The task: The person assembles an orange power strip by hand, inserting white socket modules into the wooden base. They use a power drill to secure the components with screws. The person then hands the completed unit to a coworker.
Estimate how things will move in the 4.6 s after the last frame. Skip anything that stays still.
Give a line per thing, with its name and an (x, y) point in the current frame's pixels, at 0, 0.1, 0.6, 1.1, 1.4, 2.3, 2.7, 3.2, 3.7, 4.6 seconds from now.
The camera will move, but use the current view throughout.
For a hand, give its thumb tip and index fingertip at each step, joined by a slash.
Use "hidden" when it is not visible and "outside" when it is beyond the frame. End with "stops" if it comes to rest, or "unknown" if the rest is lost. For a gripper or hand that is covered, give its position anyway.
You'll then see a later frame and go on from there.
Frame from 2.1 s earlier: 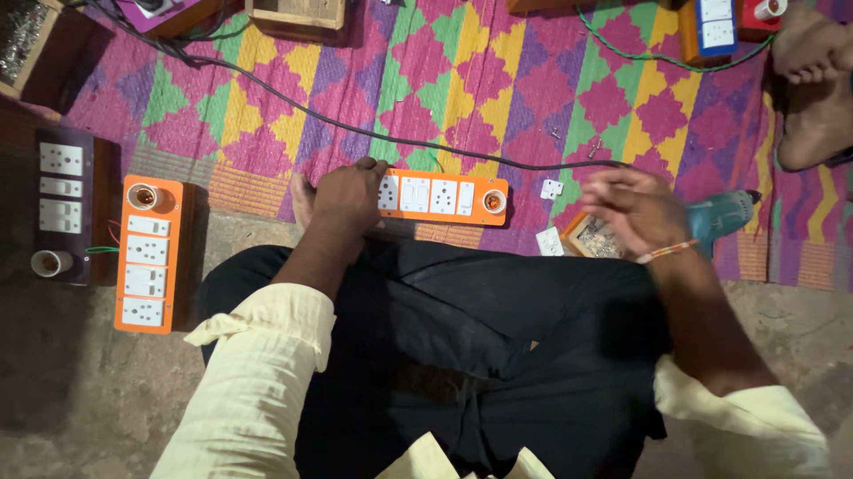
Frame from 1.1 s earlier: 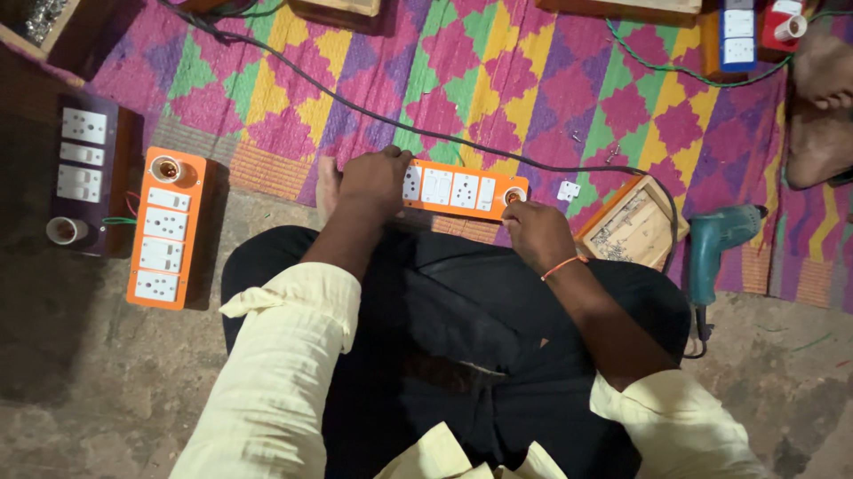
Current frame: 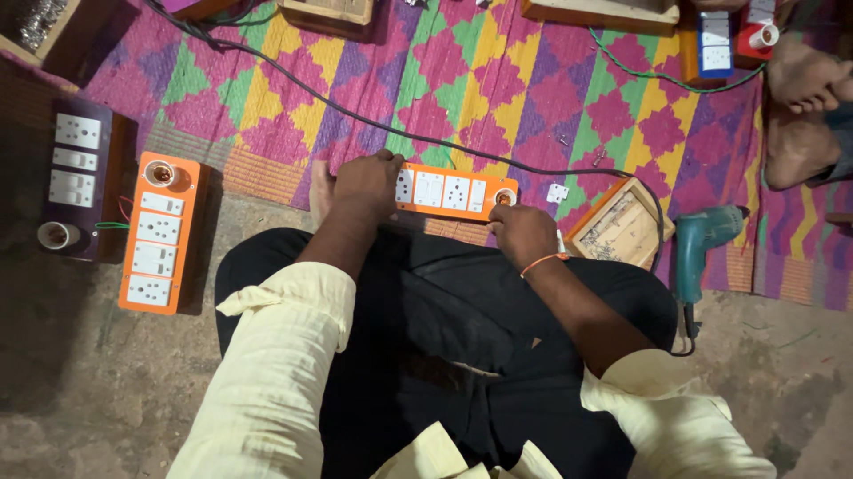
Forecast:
orange power strip with white sockets: (444, 192) (444, 191) (444, 191) (446, 190) (447, 190) (446, 190) (454, 188) (472, 183) stops
left hand: (390, 215)/(398, 161) (390, 215)/(397, 161) (391, 215)/(398, 159) (391, 214)/(400, 159) (391, 214)/(400, 159) (392, 210)/(400, 156) (402, 212)/(408, 157) (416, 205)/(427, 150) (418, 213)/(417, 153) (416, 213)/(415, 154)
right hand: (489, 222)/(493, 216) (495, 223)/(494, 212) (497, 219)/(512, 218) (497, 216)/(518, 215) (496, 216)/(515, 210) (559, 193)/(566, 193) (609, 245)/(615, 222) (596, 235)/(594, 223) (595, 231)/(598, 225) (600, 229)/(602, 228)

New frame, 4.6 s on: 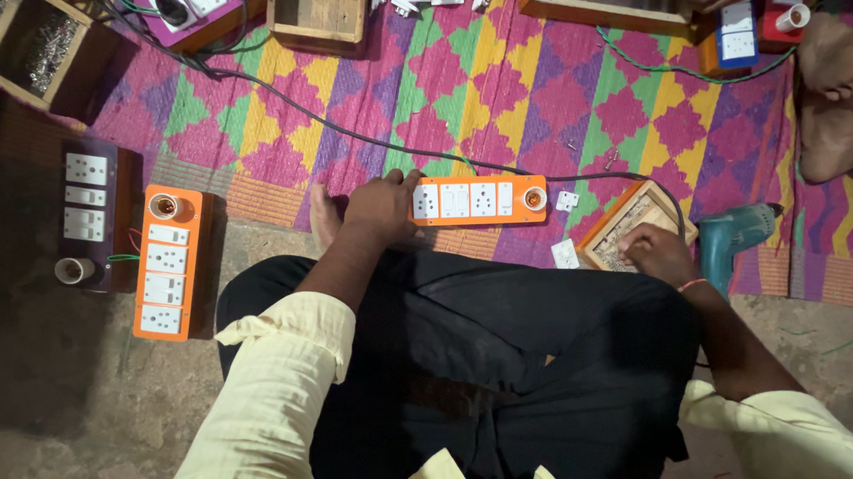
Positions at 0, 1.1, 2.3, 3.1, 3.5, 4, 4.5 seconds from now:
orange power strip with white sockets: (471, 200) (452, 201) (453, 203) (458, 203) (459, 203) (467, 203) (473, 201)
left hand: (417, 234)/(413, 173) (408, 236)/(405, 177) (407, 218)/(405, 182) (411, 226)/(409, 178) (408, 237)/(406, 182) (414, 235)/(413, 177) (420, 238)/(420, 172)
right hand: (611, 242)/(614, 241) (414, 179)/(415, 175) (405, 191)/(411, 177) (412, 184)/(408, 177) (420, 182)/(417, 161) (666, 213)/(668, 213) (620, 263)/(613, 252)

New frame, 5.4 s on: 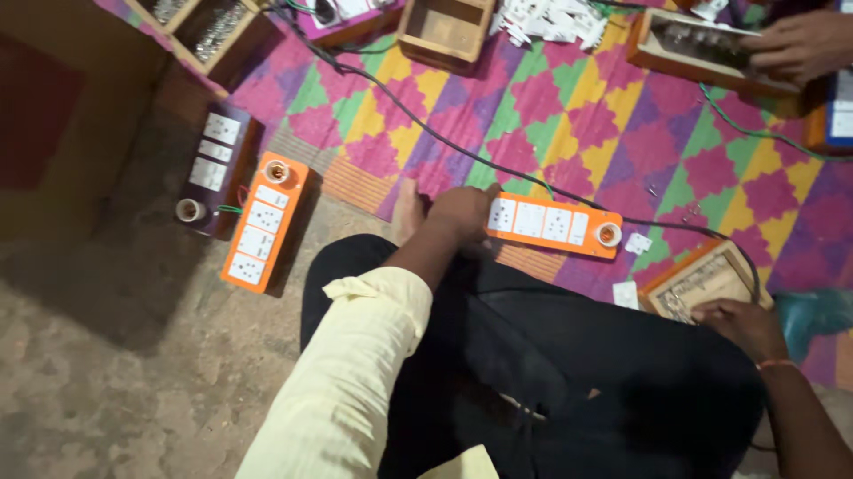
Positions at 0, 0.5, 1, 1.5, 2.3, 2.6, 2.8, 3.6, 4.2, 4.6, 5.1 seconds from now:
right hand: (684, 306)/(686, 303) (684, 310)/(686, 307) (727, 286)/(720, 288) (697, 256)/(682, 248) (505, 233)/(505, 230) (504, 234)/(504, 231) (498, 235)/(501, 232) (492, 234)/(494, 231) (495, 228)/(505, 229) stops

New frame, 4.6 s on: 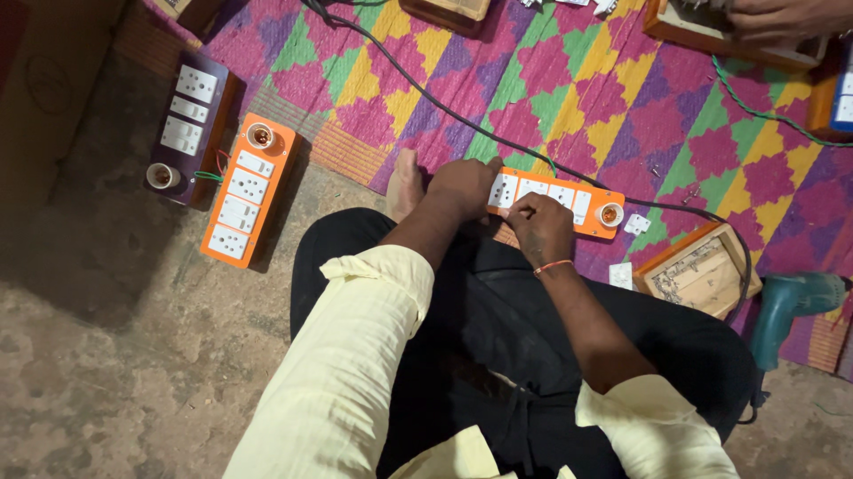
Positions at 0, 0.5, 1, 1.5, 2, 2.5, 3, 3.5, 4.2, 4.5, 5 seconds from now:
teal corded power drill: (785, 302) (785, 302) (785, 302) (785, 302) (785, 302) (785, 302) (785, 302) (785, 302) (814, 298) outside (768, 302)
left hand: (482, 220)/(495, 164) (486, 222)/(490, 171) (483, 220)/(495, 163) (486, 217)/(496, 161) (483, 219)/(497, 163) (484, 220)/(498, 162) (491, 215)/(502, 163) (493, 219)/(506, 160) (499, 221)/(512, 158) (494, 219)/(508, 161) (493, 221)/(504, 164)
right hand: (502, 210)/(513, 210) (501, 210)/(511, 211) (500, 210)/(511, 212) (500, 207)/(513, 207) (502, 206)/(516, 206) (509, 204)/(521, 206) (752, 242)/(755, 236) (800, 317)/(848, 313) (762, 313)/(798, 317) (803, 339)/(844, 342) (795, 362)/(795, 346)

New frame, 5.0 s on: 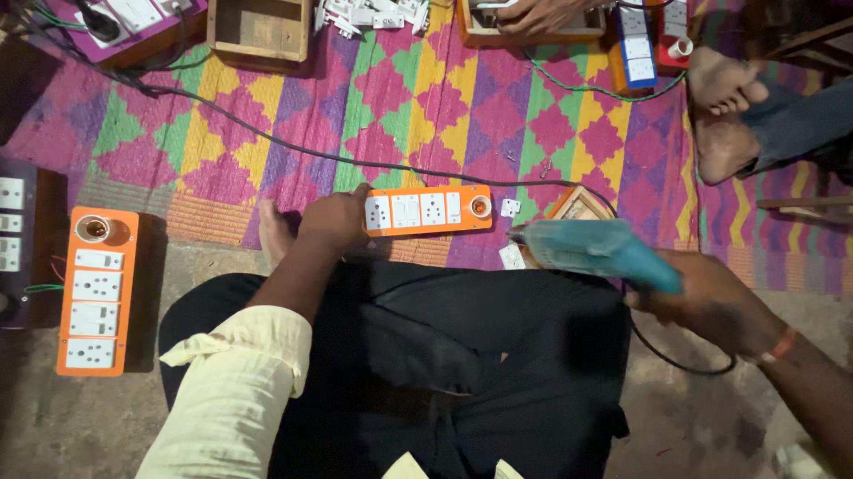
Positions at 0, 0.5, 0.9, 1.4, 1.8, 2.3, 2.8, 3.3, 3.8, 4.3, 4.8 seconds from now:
teal corded power drill: (602, 250) (520, 223) (511, 218) (507, 219) (506, 220) (504, 222) (501, 224) (507, 225) (502, 227) (511, 231) (509, 235)
right hand: (629, 296)/(629, 282) (560, 264)/(586, 277) (558, 258)/(582, 273) (553, 258)/(576, 272) (552, 259)/(575, 272) (550, 260)/(573, 276) (550, 259)/(576, 275) (558, 260)/(579, 275) (556, 261)/(582, 275) (563, 266)/(586, 281) (551, 268)/(577, 281)

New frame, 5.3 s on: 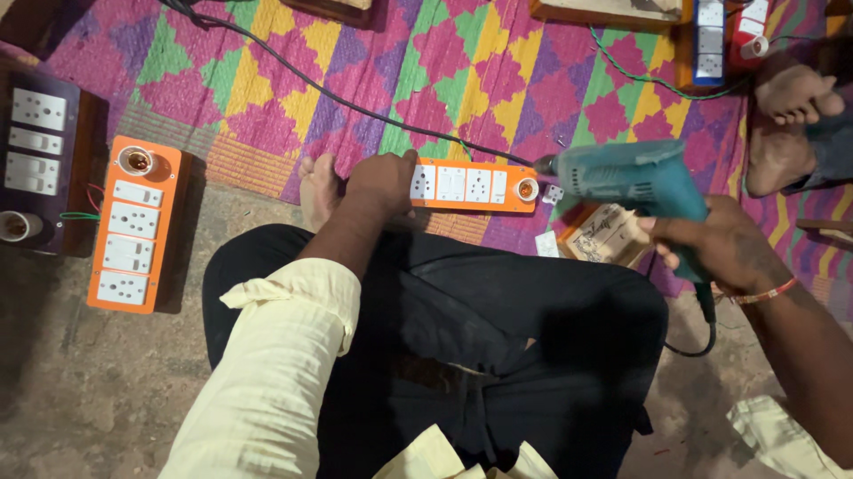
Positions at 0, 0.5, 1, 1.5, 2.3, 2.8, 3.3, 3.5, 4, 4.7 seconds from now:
teal corded power drill: (640, 177) (631, 170) (627, 169) (629, 171) (617, 169) (616, 165) (614, 159) (614, 160) (620, 159) (504, 152)
right hand: (646, 225)/(647, 234) (636, 213)/(641, 223) (633, 212)/(637, 221) (635, 217)/(640, 224) (624, 214)/(640, 231) (621, 209)/(643, 229) (629, 202)/(643, 221) (629, 202)/(644, 223) (626, 205)/(643, 223) (526, 201)/(539, 205)

